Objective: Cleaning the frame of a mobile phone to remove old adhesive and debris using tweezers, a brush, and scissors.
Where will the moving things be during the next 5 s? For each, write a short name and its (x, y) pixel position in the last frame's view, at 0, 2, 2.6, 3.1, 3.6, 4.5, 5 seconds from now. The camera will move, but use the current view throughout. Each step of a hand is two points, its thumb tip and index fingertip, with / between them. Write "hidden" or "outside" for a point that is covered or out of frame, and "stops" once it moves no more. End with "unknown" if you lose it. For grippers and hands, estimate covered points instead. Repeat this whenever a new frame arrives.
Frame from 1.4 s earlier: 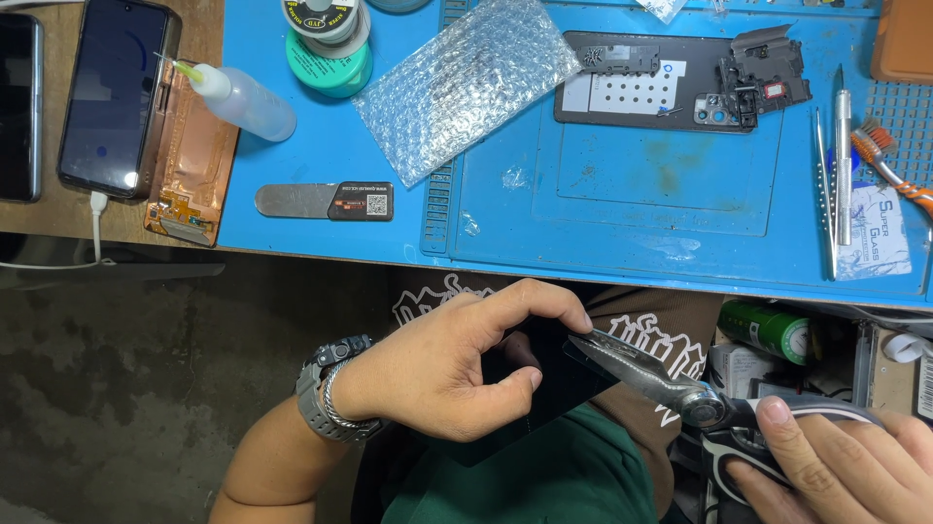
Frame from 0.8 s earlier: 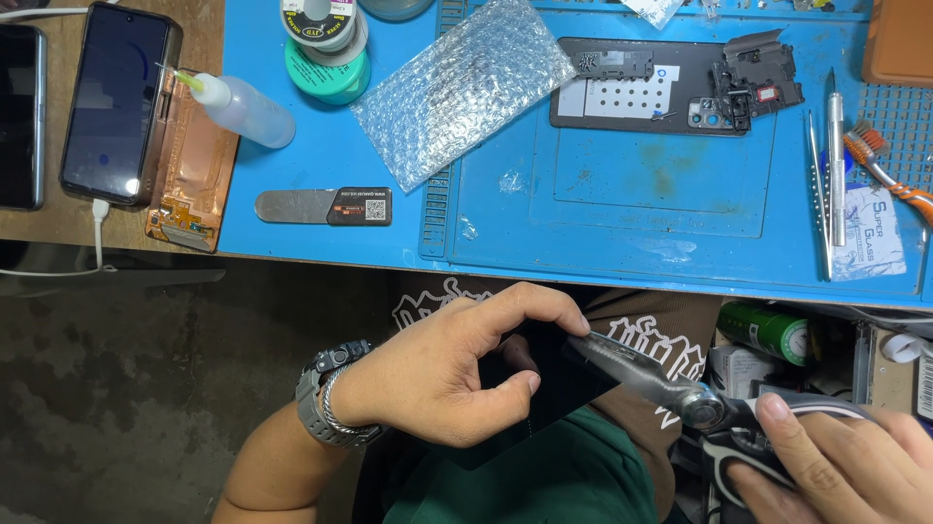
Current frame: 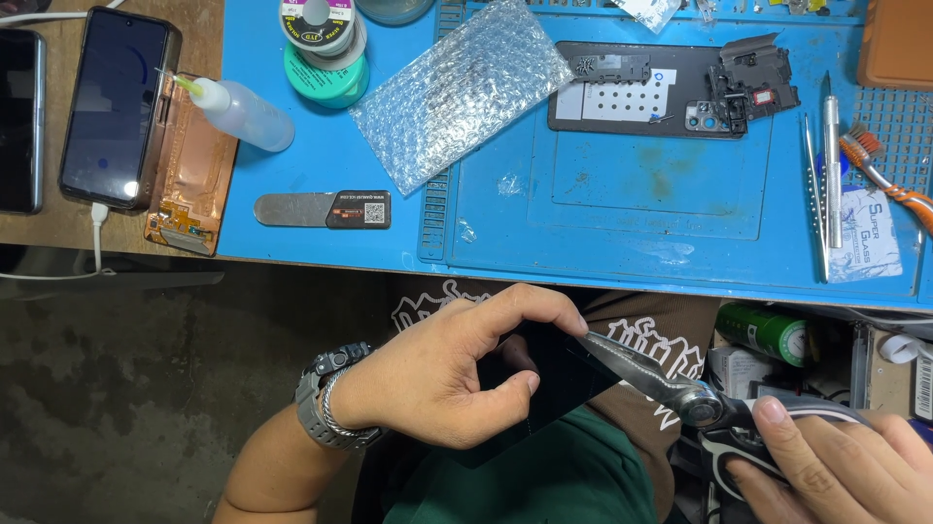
black smartphone with open back and loose screen: (545, 384) (623, 396) (533, 391) (538, 396) (549, 400) (557, 382) (562, 357)
left hand: (527, 379)/(578, 329) (622, 314)/(610, 305) (458, 382)/(458, 330) (486, 399)/(491, 364) (498, 406)/(502, 367) (488, 364)/(496, 339) (450, 333)/(510, 288)
right hand: (738, 465)/(761, 394) outside/(852, 494) (611, 439)/(605, 410) (615, 426)/(603, 401) (618, 425)/(596, 394) (621, 414)/(618, 382) (633, 370)/(626, 353)

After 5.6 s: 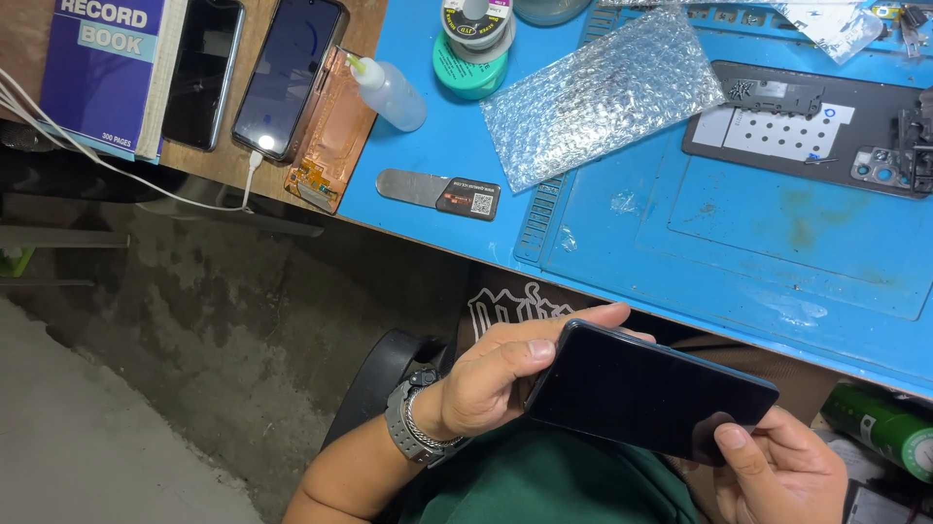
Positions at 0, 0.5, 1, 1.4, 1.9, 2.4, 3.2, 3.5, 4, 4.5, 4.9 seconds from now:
black smartphone with open back and loose screen: (649, 394) (642, 395) (647, 380) (642, 385) (647, 366) (654, 355) (678, 360) (685, 359) (689, 387) (687, 399) (698, 391)
left hand: (550, 345)/(621, 312) (555, 355)/(620, 312) (577, 348)/(606, 297) (561, 346)/(583, 306) (583, 332)/(604, 299) (657, 419)/(672, 279) (708, 425)/(697, 294) (706, 423)/(702, 291) (712, 446)/(734, 319) (722, 465)/(727, 348) (704, 447)/(709, 324)
right hand: (721, 423)/(722, 432) (715, 417)/(703, 432) (711, 423)/(712, 419) (731, 448)/(725, 433) (663, 460)/(762, 380) (647, 450)/(677, 353) (654, 451)/(666, 352) (668, 454)/(672, 349) (669, 469)/(676, 347) (662, 478)/(678, 344) (685, 478)/(724, 347)

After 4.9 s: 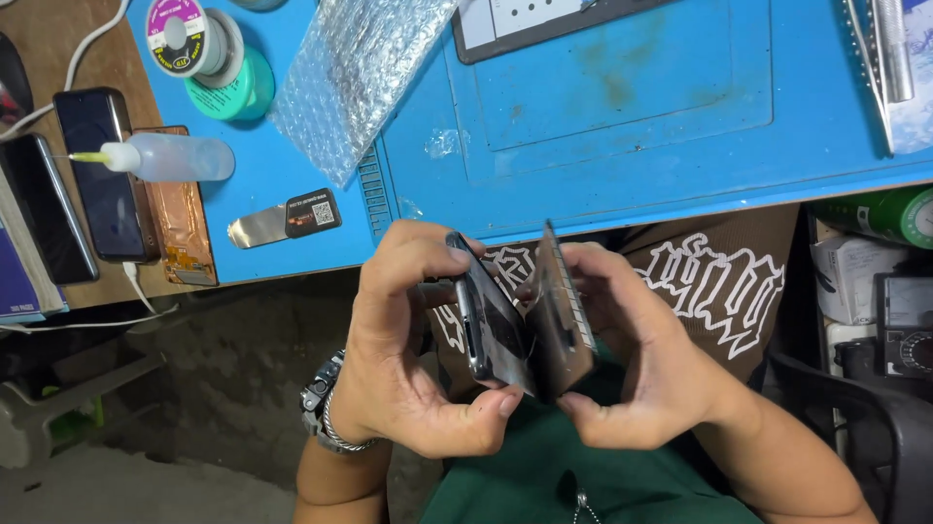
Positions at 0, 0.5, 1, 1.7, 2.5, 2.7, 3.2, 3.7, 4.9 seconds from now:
black smartphone with open back and loose screen: (518, 323) (527, 325) (533, 328) (534, 325) (514, 335) (515, 337) (512, 324) (501, 306) (483, 294)
left hand: (503, 392)/(459, 266) (470, 388)/(399, 267) (465, 388)/(380, 268) (459, 399)/(375, 272) (451, 414)/(369, 287) (451, 405)/(367, 280) (458, 391)/(374, 268) (471, 373)/(402, 246) (481, 316)/(435, 212)
right hand: (567, 403)/(559, 255) (604, 389)/(585, 260) (616, 397)/(609, 262) (616, 399)/(609, 253) (623, 401)/(586, 336) (627, 408)/(595, 368) (606, 375)/(587, 252) (572, 378)/(567, 236) (533, 374)/(505, 269)

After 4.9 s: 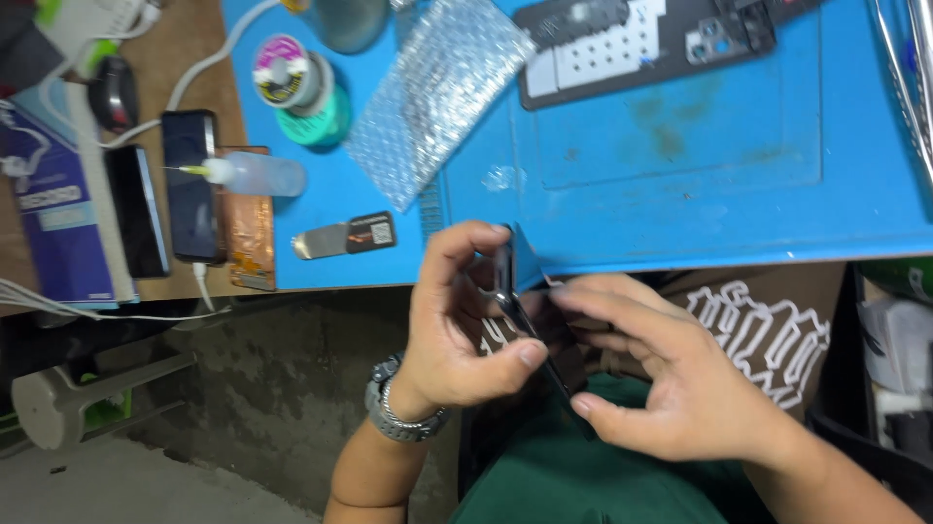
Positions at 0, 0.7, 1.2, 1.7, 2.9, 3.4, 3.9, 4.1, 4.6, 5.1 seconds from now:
black smartphone with open back and loose screen: (535, 320) (531, 342) (507, 327) (507, 334) (498, 301) (491, 287) (487, 292) (485, 285) (487, 279) (473, 285)
left hand: (536, 340)/(499, 241) (530, 372)/(520, 256) (437, 304)/(448, 223) (439, 313)/(447, 236) (418, 247)/(413, 194) (426, 248)/(391, 188) (422, 259)/(384, 197) (414, 251)/(378, 195) (408, 241)/(406, 191) (397, 236)/(412, 182)
right hand: (575, 402)/(554, 299) (565, 414)/(534, 323) (573, 416)/(553, 357) (580, 414)/(564, 364) (576, 384)/(585, 410) (551, 378)/(564, 363) (568, 353)/(571, 368) (531, 369)/(551, 301) (535, 360)/(553, 341) (508, 369)/(540, 355)

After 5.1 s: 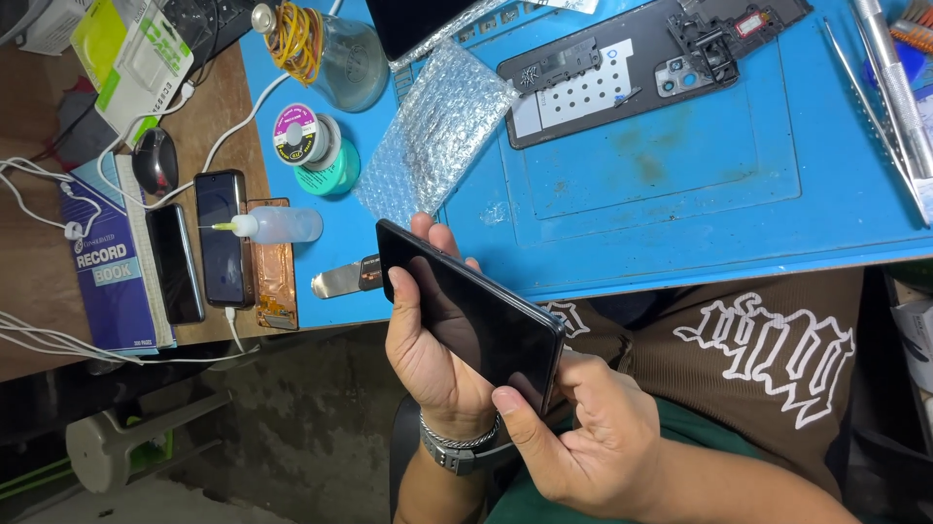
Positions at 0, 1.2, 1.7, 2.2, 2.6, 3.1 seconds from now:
black smartphone with open back and loose screen: (471, 317) (482, 309) (476, 306) (500, 311) (520, 294) (524, 285)
left hand: (400, 276)/(412, 226) (427, 274)/(452, 223) (416, 278)/(431, 227) (436, 288)/(435, 237) (449, 302)/(496, 247) (497, 305)/(500, 240)
right hand: (506, 397)/(538, 382) (532, 359)/(528, 352) (535, 368)/(532, 350) (560, 363)/(559, 344) (565, 385)/(581, 319) (637, 375)/(641, 292)

